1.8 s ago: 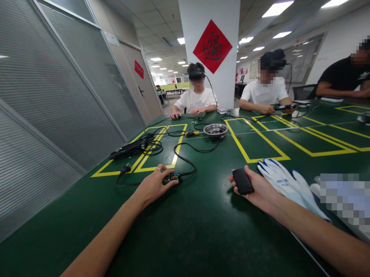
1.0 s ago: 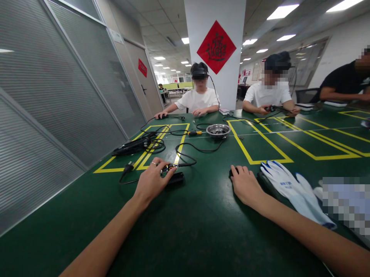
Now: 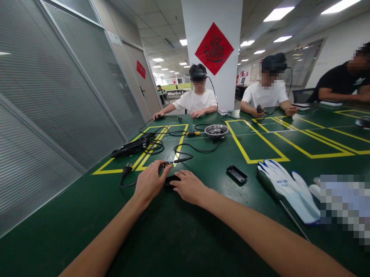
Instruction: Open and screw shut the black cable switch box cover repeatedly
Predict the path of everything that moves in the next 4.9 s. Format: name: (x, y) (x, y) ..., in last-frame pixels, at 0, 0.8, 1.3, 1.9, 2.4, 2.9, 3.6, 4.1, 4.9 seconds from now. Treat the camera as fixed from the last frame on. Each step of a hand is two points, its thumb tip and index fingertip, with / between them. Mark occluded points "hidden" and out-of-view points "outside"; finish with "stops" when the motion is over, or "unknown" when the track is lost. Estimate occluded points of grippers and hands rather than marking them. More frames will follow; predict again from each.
black switch box cover: (236, 175) (236, 175) (236, 175) (236, 175) (236, 175) (238, 175) (243, 168) (232, 176) (202, 197)
black switch box base: (172, 182) (215, 212) (217, 213) (214, 217) (217, 215) (216, 218) (215, 219) (211, 216) (211, 216)
circuit board with black power cable: (165, 165) (175, 172) (214, 207) (214, 209) (217, 209) (216, 212) (215, 212) (209, 208) (212, 212)
left hand: (170, 166)/(166, 164) (182, 174)/(176, 170) (219, 221)/(212, 203) (213, 223)/(211, 207) (213, 221)/(224, 199) (210, 223)/(223, 201) (215, 227)/(223, 200) (202, 195)/(209, 185) (204, 209)/(211, 185)
right hand: (174, 190)/(172, 182) (249, 176)/(243, 178) (232, 208)/(221, 201) (233, 209)/(221, 206) (232, 208)/(224, 206) (241, 182)/(239, 181) (247, 171)/(245, 167) (243, 181)/(238, 179) (234, 211)/(226, 209)

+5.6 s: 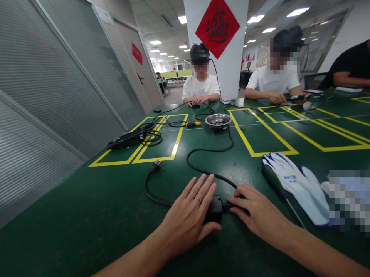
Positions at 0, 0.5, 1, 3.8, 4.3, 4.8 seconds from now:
black switch box base: (213, 218) (214, 213) (214, 214) (213, 214) (215, 211) (215, 209)
green-handled screwdriver: (284, 198) (279, 189) (306, 151) hidden (306, 166) (296, 181)
left hand: (222, 230)/(218, 186) (214, 221)/(220, 192) (212, 220)/(220, 202) (214, 222)/(218, 196) (206, 216)/(213, 194) (206, 215)/(210, 194)
right hand: (233, 209)/(225, 204) (271, 190)/(282, 192) (310, 143)/(309, 142) unknown

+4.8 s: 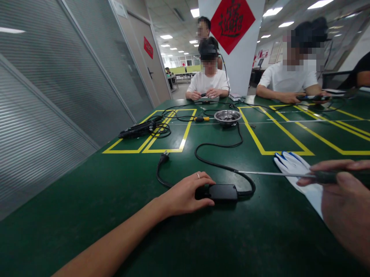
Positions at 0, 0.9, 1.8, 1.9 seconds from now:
black switch box cover: (223, 192) (222, 191) (230, 193) (230, 192)
green-handled screwdriver: (318, 176) (286, 193) (313, 184) (317, 182)
left hand: (214, 206)/(219, 186) (214, 207)/(219, 186) (221, 209)/(233, 192) (221, 204)/(236, 195)
right hand: (332, 176)/(344, 170) (294, 192)/(301, 183) unknown

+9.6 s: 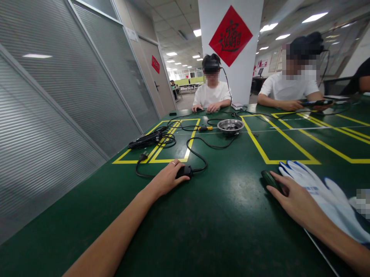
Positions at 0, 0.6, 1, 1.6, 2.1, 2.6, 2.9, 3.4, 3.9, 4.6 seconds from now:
black switch box cover: (184, 171) (183, 168) (215, 194) (237, 203) (263, 185) (242, 162) (239, 167) (248, 170) stops
black switch box base: (186, 176) (184, 175) (183, 177) (183, 177) (184, 176) (185, 174) (185, 174) (184, 175) (227, 221) (233, 221)
circuit board with black power cable: (184, 173) (183, 172) (182, 173) (182, 173) (183, 171) (181, 166) (177, 161) (181, 162) (206, 185) (231, 212)
green-handled screwdriver: (276, 187) (275, 187) (296, 201) stops
left hand: (190, 177)/(187, 168) (189, 173)/(187, 165) (223, 212)/(217, 186) (237, 250)/(230, 198) (185, 177)/(182, 170) (186, 168)/(180, 165) (183, 162)/(177, 161) (184, 162)/(178, 161) (208, 185)/(200, 178) (228, 228)/(235, 205)
right hand: (269, 184)/(270, 171) (268, 187)/(269, 172) (258, 197)/(257, 174) (250, 206)/(241, 191) (268, 172)/(254, 174) (239, 166)/(239, 161) (237, 171)/(236, 159) (186, 186)/(184, 175) (245, 227)/(241, 213) (249, 215)/(239, 208)

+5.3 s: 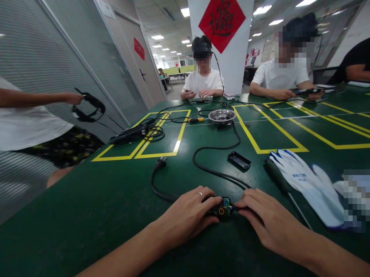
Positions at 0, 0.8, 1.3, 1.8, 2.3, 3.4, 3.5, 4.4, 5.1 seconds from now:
black switch box cover: (239, 162) (239, 162) (239, 161) (247, 168) (246, 162) (218, 205) (216, 205) (217, 202) (218, 201)
black switch box base: (223, 215) (226, 214) (228, 213) (221, 214) (214, 215) (218, 214) (216, 216) (217, 211) (218, 209)
circuit board with black power cable: (222, 208) (225, 208) (227, 208) (221, 209) (214, 207) (216, 208) (215, 209) (216, 204) (216, 204)
green-handled screwdriver: (286, 190) (286, 190) (286, 190) (286, 190) (286, 190) (286, 190) (286, 190) hidden (297, 163)
left hand: (217, 220)/(225, 202) (216, 218)/(232, 199) (209, 223)/(235, 201) (215, 218)/(229, 201) (213, 199)/(214, 177) (228, 228)/(229, 189) (228, 232)/(225, 182) (214, 215)/(222, 198) (215, 214)/(224, 198)
right hand: (244, 211)/(235, 210) (243, 208)/(236, 211) (243, 174)/(239, 163) (251, 172)/(247, 158) (250, 172)/(250, 155) (246, 188)/(240, 179) (247, 186)/(241, 178) unknown

